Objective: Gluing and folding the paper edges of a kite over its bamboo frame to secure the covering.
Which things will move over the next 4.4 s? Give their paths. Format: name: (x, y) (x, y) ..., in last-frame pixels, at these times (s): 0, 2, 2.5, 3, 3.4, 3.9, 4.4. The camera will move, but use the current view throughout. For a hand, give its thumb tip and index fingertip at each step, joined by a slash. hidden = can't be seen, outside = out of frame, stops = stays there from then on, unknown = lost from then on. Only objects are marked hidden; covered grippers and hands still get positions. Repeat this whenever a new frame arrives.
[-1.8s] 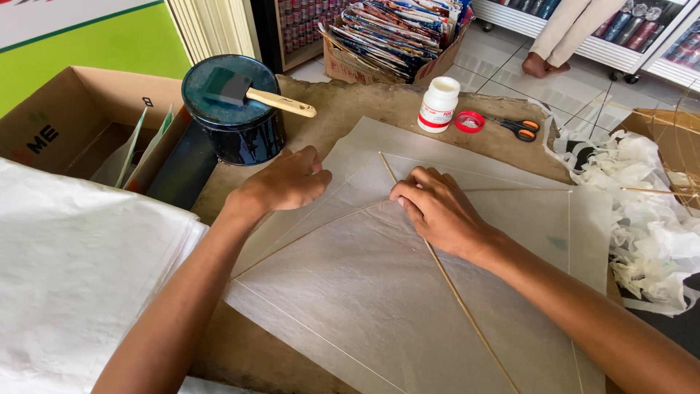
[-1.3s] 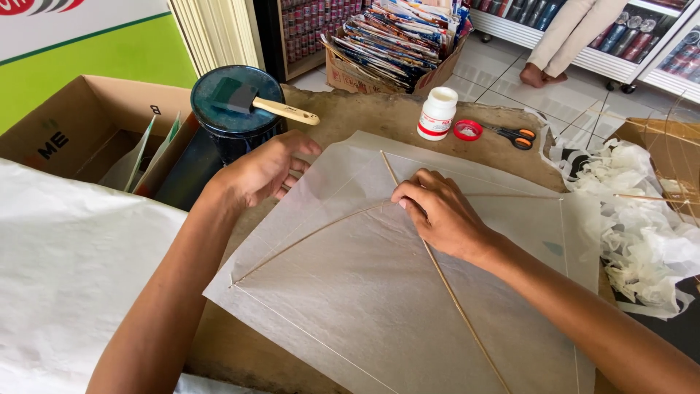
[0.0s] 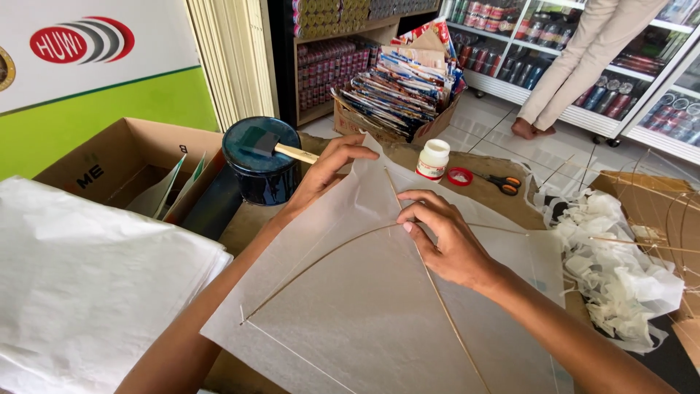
white paper kite with bamboo frame: (399, 282) (631, 208) (645, 129) (518, 197) (429, 272) (404, 282) (399, 284)
left hand: (350, 168)/(373, 154) (455, 16)/(431, 19) outside outside (397, 121)/(411, 124) (384, 166)/(403, 166) (385, 185)/(400, 186)

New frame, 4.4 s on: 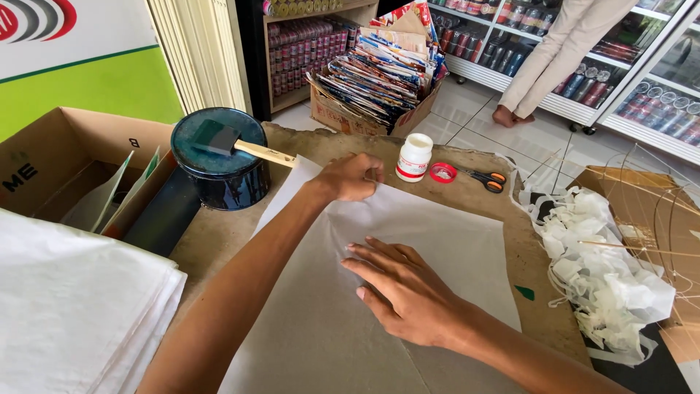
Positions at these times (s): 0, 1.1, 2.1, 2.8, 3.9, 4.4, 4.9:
white paper kite with bamboo frame: (377, 301) (386, 300) (392, 299) (381, 294) (380, 294) (381, 295) (376, 298)
left hand: (362, 188)/(379, 189) (367, 184)/(385, 182) (380, 181)/(390, 172) (385, 241)/(374, 204) (386, 255)/(387, 213) (373, 259)/(364, 209) (373, 258)/(367, 211)
right hand: (362, 291)/(344, 264) (393, 307)/(375, 281) (407, 301)/(385, 278) (400, 307)/(380, 282) (398, 308)/(377, 281) (396, 310)/(375, 280) (380, 313)/(374, 268)

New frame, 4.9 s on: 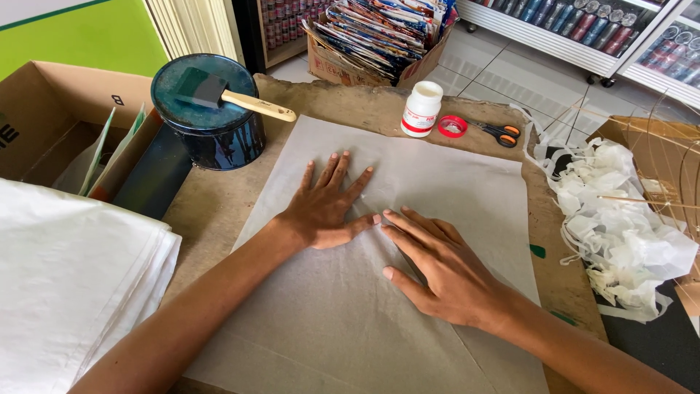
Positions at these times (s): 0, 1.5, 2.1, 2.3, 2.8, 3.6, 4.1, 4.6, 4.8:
left hand: (379, 217)/(372, 167) (384, 243)/(363, 169) (374, 257)/(355, 176) stops
right hand: (388, 271)/(381, 226) (391, 232)/(399, 178) (390, 236)/(401, 179) (392, 235)/(405, 177) (417, 215)/(434, 172) (436, 204)/(458, 166) (435, 204)/(460, 167) (451, 211)/(471, 171) (460, 209)/(484, 172)

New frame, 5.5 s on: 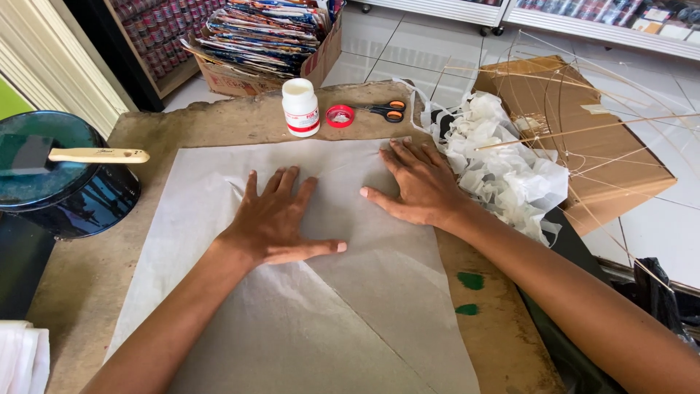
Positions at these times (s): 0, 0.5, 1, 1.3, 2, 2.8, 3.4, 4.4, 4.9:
left hand: (347, 245)/(315, 183) (368, 243)/(348, 174) (370, 242)/(352, 172) (368, 243)/(351, 172) (301, 212)/(276, 171) (270, 222)/(251, 183) (247, 228)/(249, 181) (245, 224)/(237, 178) (245, 230)/(241, 181)
right hand: (361, 191)/(382, 152) (363, 193)/(381, 153) (362, 190)/(378, 148) (361, 195)/(378, 154) (358, 198)/(373, 153) (290, 253)/(261, 216) (296, 268)/(248, 231) (284, 284)/(248, 224) (285, 281)/(250, 222)

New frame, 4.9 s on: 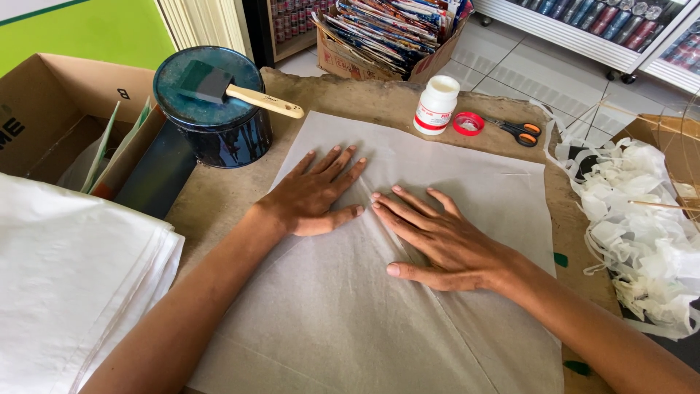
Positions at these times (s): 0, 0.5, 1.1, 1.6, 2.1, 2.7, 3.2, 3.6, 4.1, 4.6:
white paper kite with bamboo frame: (396, 250) (396, 250) (396, 247) (395, 254) (397, 254) (403, 257) (403, 258) stops
left hand: (362, 209)/(365, 161) (359, 215)/(361, 188) (359, 229)/(375, 189) (359, 230)/(376, 192) (390, 260)/(397, 199) (403, 285)/(407, 210) (400, 284)/(407, 210) (394, 281)/(408, 207) stops
right hand: (389, 270)/(370, 203) (391, 269)/(369, 206) (399, 256)/(370, 207) (403, 273)/(379, 228) (411, 284)/(390, 241) (430, 311)/(401, 260) (442, 312)/(408, 273) (452, 339)/(420, 289) (476, 378)/(439, 323) (477, 381)/(438, 324)

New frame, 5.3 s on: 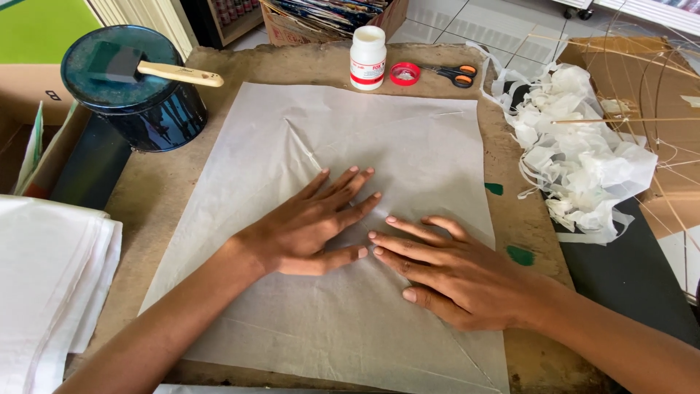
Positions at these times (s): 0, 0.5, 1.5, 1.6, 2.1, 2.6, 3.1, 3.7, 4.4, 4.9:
left hand: (363, 252)/(379, 196) (366, 260)/(389, 222) (389, 292)/(413, 243) (389, 292)/(413, 243) (392, 293)/(415, 246) (408, 314)/(418, 265) (401, 287)/(418, 262) (395, 251)/(397, 266) (399, 325)/(449, 297) (403, 342)/(453, 306)
right hand: (405, 294)/(375, 254) (409, 301)/(388, 275) (427, 319)/(403, 293) (426, 316)/(404, 293) (444, 345)/(404, 300) (426, 275)/(410, 259) (412, 217)/(394, 217) (416, 188)/(403, 182) (409, 208)/(389, 191) (394, 236)/(379, 199)

